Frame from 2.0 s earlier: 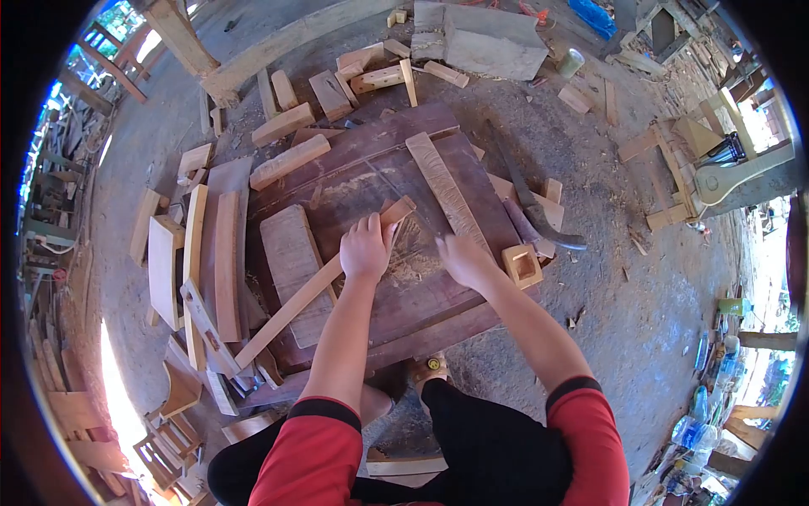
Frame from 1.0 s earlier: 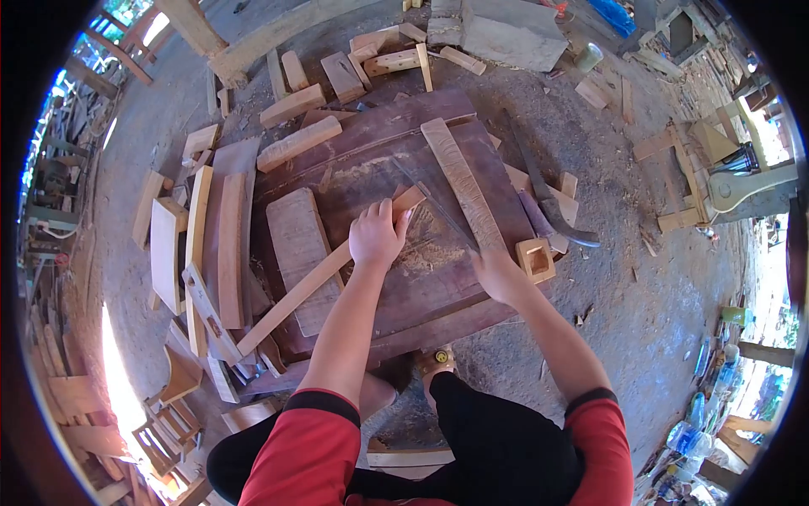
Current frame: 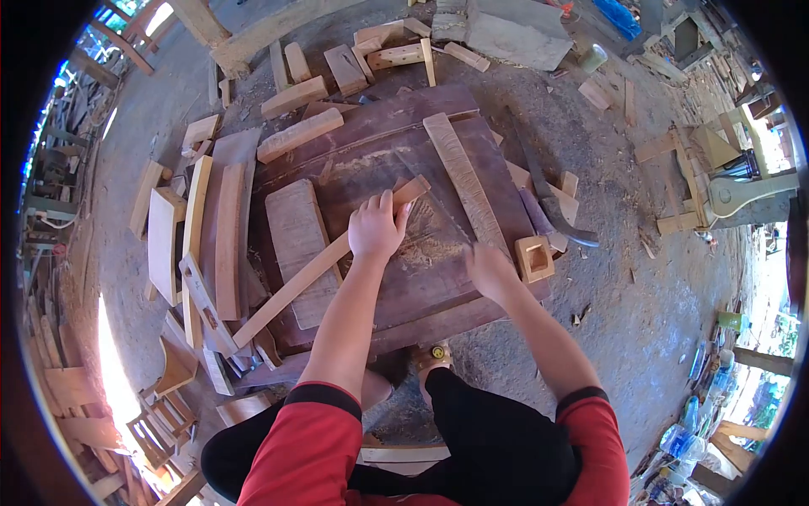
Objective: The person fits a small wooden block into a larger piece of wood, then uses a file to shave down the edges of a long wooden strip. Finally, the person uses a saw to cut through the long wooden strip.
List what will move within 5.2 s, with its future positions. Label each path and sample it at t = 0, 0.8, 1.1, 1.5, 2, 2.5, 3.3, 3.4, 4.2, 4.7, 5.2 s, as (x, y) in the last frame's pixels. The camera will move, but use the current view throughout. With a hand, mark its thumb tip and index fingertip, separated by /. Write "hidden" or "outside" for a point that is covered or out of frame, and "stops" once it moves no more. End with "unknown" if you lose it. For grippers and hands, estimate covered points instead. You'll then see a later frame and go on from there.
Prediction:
long metal file: (436, 206) (421, 184) (439, 208) (406, 163) (442, 208) (430, 192) (408, 169) (432, 196) (443, 211) (412, 174) (437, 203)
right hand: (467, 246)/(474, 259) (455, 222)/(463, 236) (469, 246)/(476, 258) (439, 208)/(448, 223) (474, 253)/(484, 265) (460, 237)/(469, 249) (442, 213)/(453, 226) (464, 239)/(473, 252) (475, 261)/(482, 271) (447, 216)/(456, 226) (469, 247)/(479, 259)

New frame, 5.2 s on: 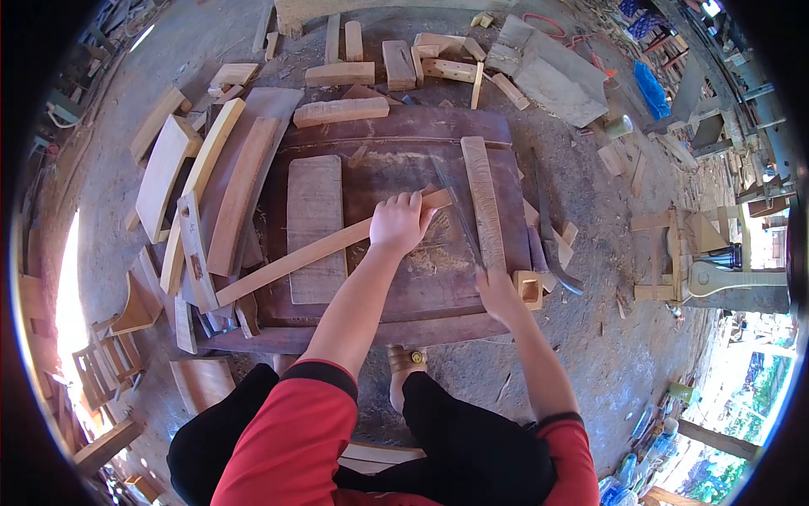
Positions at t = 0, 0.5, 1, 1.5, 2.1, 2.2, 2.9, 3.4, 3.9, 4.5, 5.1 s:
long metal file: (460, 218) (473, 244) (452, 196) (447, 187) (459, 213) (448, 189) (442, 178) (473, 233) (467, 230) (456, 205) (442, 176)
right hand: (480, 266)/(482, 279) (488, 295)/(493, 307) (468, 243)/(471, 256) (466, 233)/(469, 248) (476, 264)/(479, 279) (466, 236)/(471, 252) (464, 229)/(469, 243) (490, 283)/(492, 298) (487, 286)/(491, 298) (475, 256)/(479, 269) (465, 229)/(467, 242)

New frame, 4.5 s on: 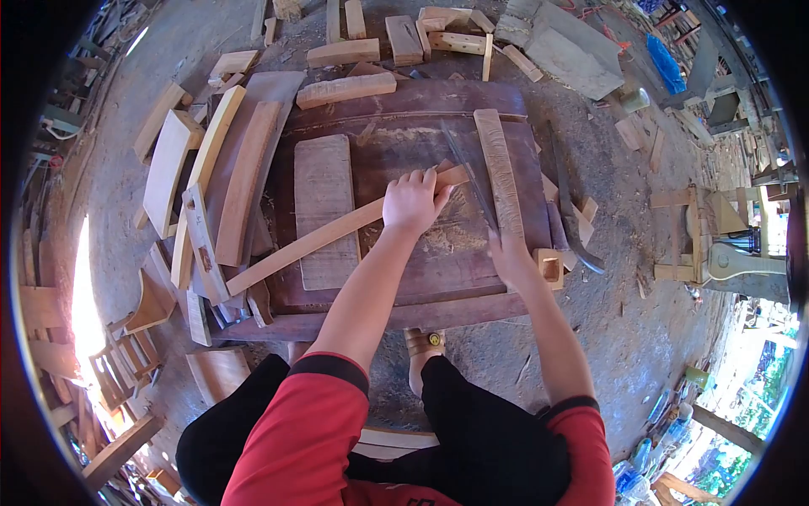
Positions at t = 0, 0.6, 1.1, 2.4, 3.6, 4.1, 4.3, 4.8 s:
long metal file: (471, 181) (456, 151) (465, 167) (475, 188) (492, 219) (483, 202) (484, 209) (488, 215)
right hand: (493, 234)/(497, 248) (482, 206)/(485, 220) (487, 212)/(491, 228) (495, 237)/(499, 252) (511, 271)/(512, 284) (505, 260)/(505, 275) (506, 265)/(506, 279) (507, 269)/(509, 281)

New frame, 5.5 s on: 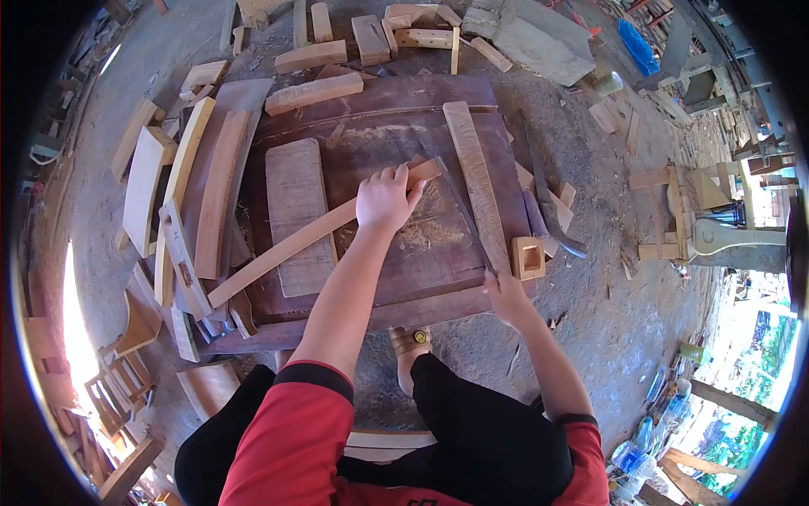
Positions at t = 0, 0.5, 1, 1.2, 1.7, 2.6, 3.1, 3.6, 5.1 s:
long wooden strip: (324, 225) (323, 225) (322, 224) (325, 225) (323, 223) (320, 226) (326, 229) (341, 222) (341, 239)
long metal file: (465, 213) (442, 170) (433, 156) (447, 176) (436, 161) (446, 176) (520, 218) (552, 210) (505, 239)
left hand: (420, 182)/(402, 174) (419, 182)/(401, 175) (420, 181)/(403, 172) (421, 182)/(403, 176) (421, 181)/(403, 174) (421, 184)/(402, 171) (424, 198)/(405, 169) (429, 185)/(415, 179) (320, 257)/(324, 235)
right hand: (487, 264)/(490, 278) (466, 224)/(468, 236) (458, 203)/(462, 222) (471, 228)/(473, 241) (462, 205)/(468, 222) (473, 229)/(478, 242) (509, 278)/(499, 292) (524, 267)/(512, 279) (509, 311)/(529, 292)

